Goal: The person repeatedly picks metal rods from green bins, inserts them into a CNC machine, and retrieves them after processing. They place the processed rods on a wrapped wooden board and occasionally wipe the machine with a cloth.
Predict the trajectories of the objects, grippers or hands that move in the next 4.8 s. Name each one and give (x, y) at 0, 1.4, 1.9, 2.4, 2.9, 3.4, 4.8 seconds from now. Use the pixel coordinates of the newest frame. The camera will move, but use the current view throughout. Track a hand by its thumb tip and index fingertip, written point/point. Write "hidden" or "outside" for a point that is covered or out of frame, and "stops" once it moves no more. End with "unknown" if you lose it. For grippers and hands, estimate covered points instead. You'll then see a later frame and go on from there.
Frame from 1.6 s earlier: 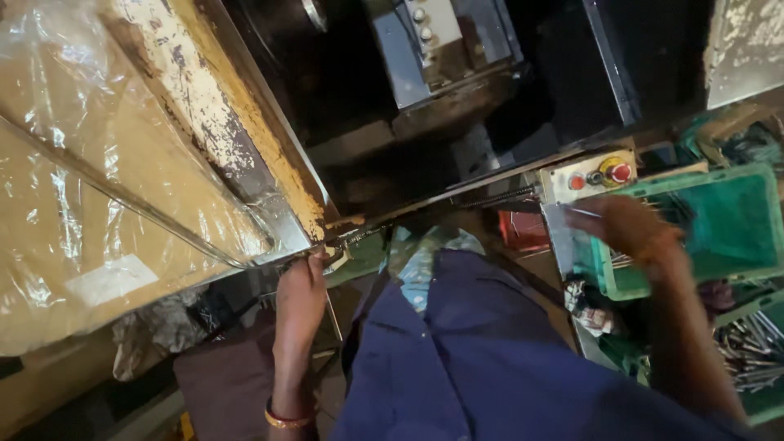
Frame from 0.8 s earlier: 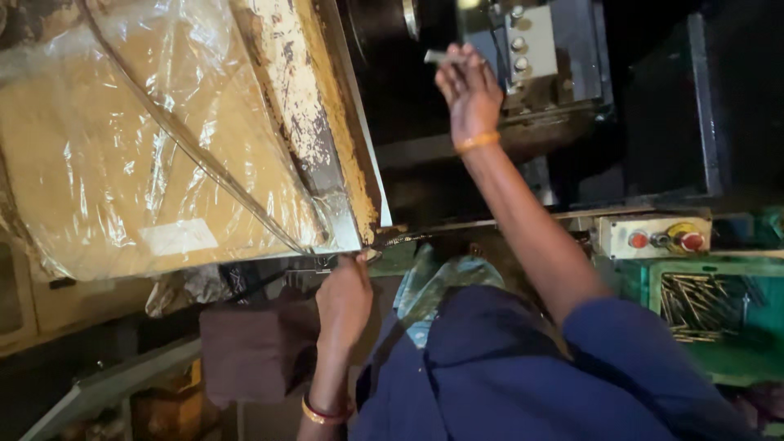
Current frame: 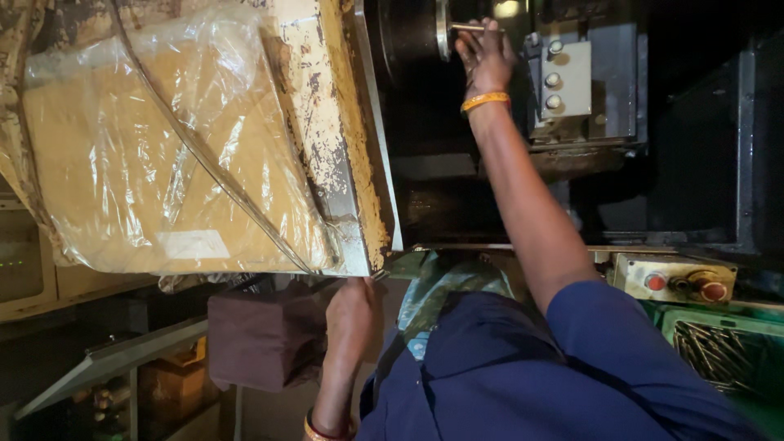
sliding machine door with plastic-wrapped board: (181, 147) (195, 153) (195, 153) (195, 153) (195, 153) (195, 153) (230, 122)
left hand: (371, 278)/(367, 288) (337, 271)/(351, 271) (354, 271)/(350, 265) (355, 266)/(351, 250) (350, 254)/(345, 247) (354, 276)/(353, 272) (430, 268)/(442, 269)

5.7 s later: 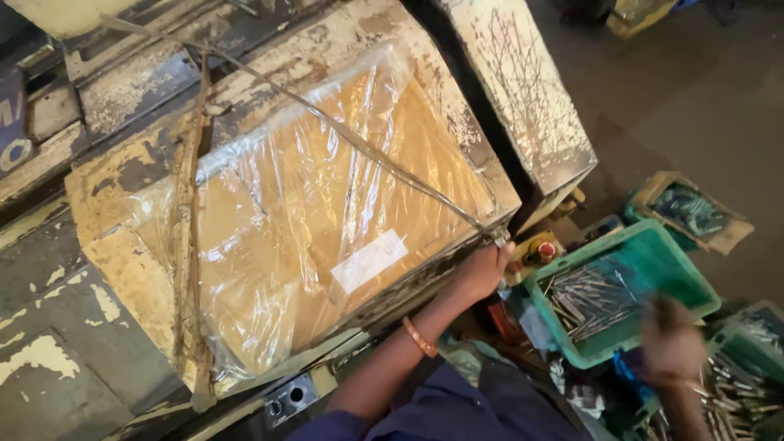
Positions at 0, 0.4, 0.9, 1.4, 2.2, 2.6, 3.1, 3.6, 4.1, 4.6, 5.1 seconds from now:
short steel rod: hidden hidden hidden hidden (487, 213) (370, 183) (361, 196) (351, 184) (343, 186) stops
left hand: (513, 246)/(500, 270) (365, 227)/(368, 200) (301, 247)/(300, 223) (312, 239)/(309, 214) (312, 242)/(311, 215) (313, 242)/(297, 204) (311, 239)/(291, 200) (309, 240)/(288, 201) stops
right hand: (648, 307)/(656, 299) (721, 381)/(737, 384) unknown

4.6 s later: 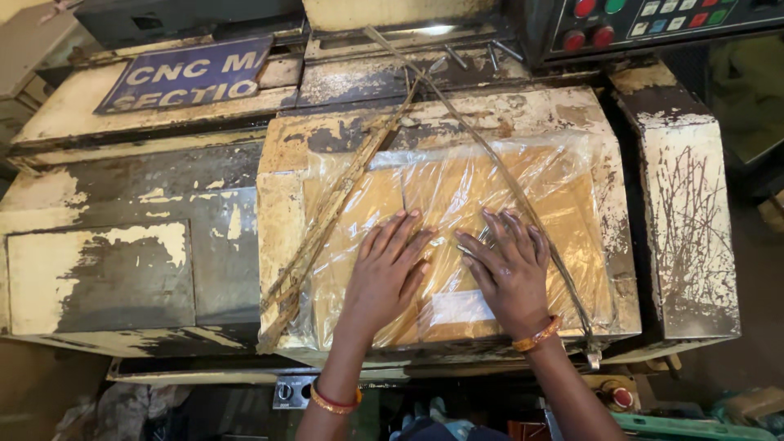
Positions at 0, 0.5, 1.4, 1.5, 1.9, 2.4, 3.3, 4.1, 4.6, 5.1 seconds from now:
sliding machine door with plastic-wrapped board: (453, 239) (453, 239) (453, 239) (453, 239) (453, 239) (453, 239) (453, 239) (453, 239) (432, 238) (438, 234)
left hand: (427, 265)/(429, 229) (427, 263)/(429, 228) (427, 263)/(429, 228) (427, 263)/(430, 228) (427, 263)/(430, 228) (427, 264)/(429, 229) (502, 413)/(509, 394) (597, 393)/(608, 390) (598, 391)/(608, 379) (597, 389)/(619, 375)

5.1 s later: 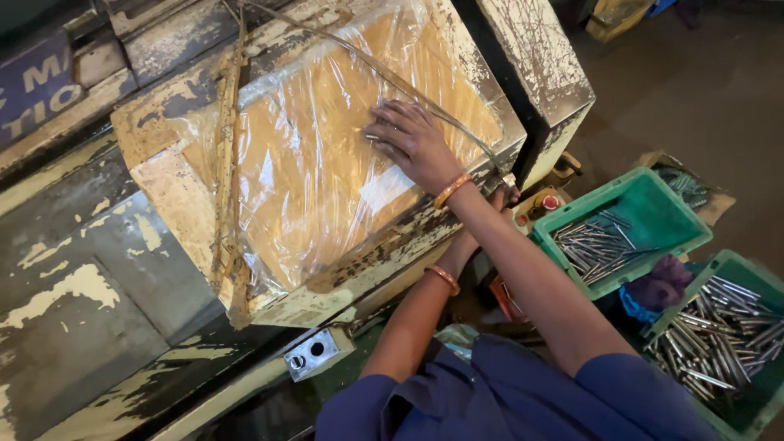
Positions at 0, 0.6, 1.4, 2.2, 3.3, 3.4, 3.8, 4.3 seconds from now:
sliding machine door with plastic-wrapped board: (337, 137) (197, 223) (109, 291) (104, 303) (110, 299) stops
short steel rod: hidden hidden (306, 139) (321, 128) (327, 145) (326, 150) (324, 136) (326, 134)
short steel rod: (377, 132) (339, 202) (346, 184) (322, 154) (308, 139) stops
left hand: (523, 203)/(532, 183) (426, 270)/(422, 263) (328, 322)/(326, 336) (331, 336)/(322, 346) (327, 326)/(322, 343) (328, 327)/(324, 343) (303, 359)/(299, 365) (338, 382)/(328, 375)
right hand: (378, 149)/(367, 129) (342, 209)/(332, 194) (341, 157)/(331, 160) (322, 115)/(312, 125) (323, 124)/(313, 129) (318, 126)/(311, 129) (303, 129)/(308, 136) (308, 123)/(318, 137)

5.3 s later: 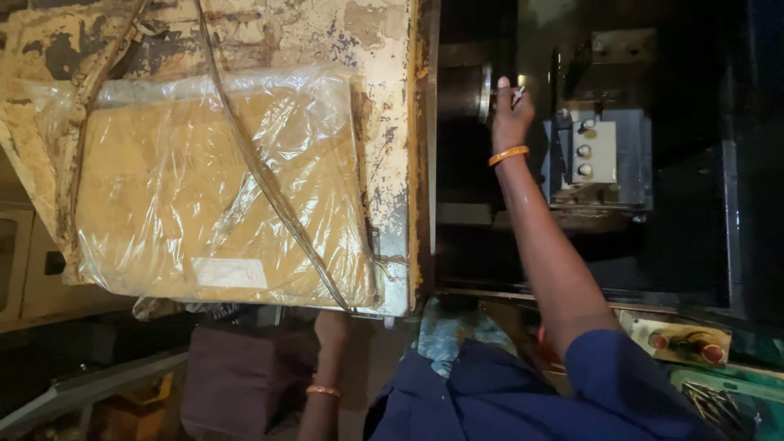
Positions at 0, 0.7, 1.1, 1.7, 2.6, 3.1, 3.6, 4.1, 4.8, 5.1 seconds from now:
sliding machine door with plastic-wrapped board: (220, 186) (220, 186) (224, 185) (259, 196) (440, 199) (587, 222) stops
left hand: (352, 300)/(347, 298) (379, 337)/(372, 314) (395, 315)/(397, 308) (402, 319)/(417, 325) (546, 320)/(549, 328) (645, 372)/(602, 357) outside outside stops
right hand: (505, 69)/(504, 91) (492, 71)/(492, 85) (498, 71)/(494, 68) (620, 341)/(627, 338) (653, 364)/(650, 363) outside outside outside outside outside

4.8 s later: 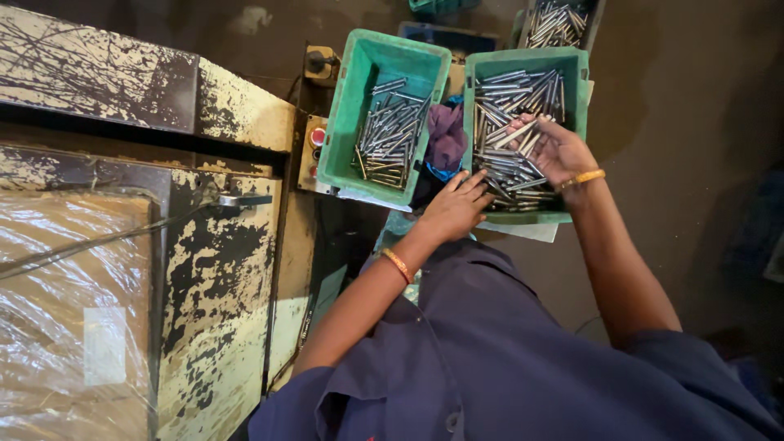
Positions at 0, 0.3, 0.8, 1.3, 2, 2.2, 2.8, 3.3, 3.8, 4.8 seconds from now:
handful of steel rods: (522, 135) (517, 138) (515, 137) (509, 146) (516, 157) (513, 165) (496, 162) (485, 174) (489, 169) (351, 230)
left hand: (485, 218)/(493, 194) (484, 219)/(491, 195) (484, 220)/(492, 195) (505, 169)/(499, 170) (492, 167)/(484, 165) (489, 153)/(482, 145) (463, 133)/(487, 138) (461, 144)/(477, 137) (335, 204)/(351, 194) (266, 307)/(282, 294)
right hand: (540, 117)/(523, 116) (543, 116)/(512, 113) (521, 134)/(510, 115) (520, 135)/(514, 129) (532, 137)/(524, 135) (521, 149)/(507, 148) (501, 155)/(499, 145) (487, 151)/(475, 149) (498, 144)/(485, 143) (332, 208)/(328, 213)

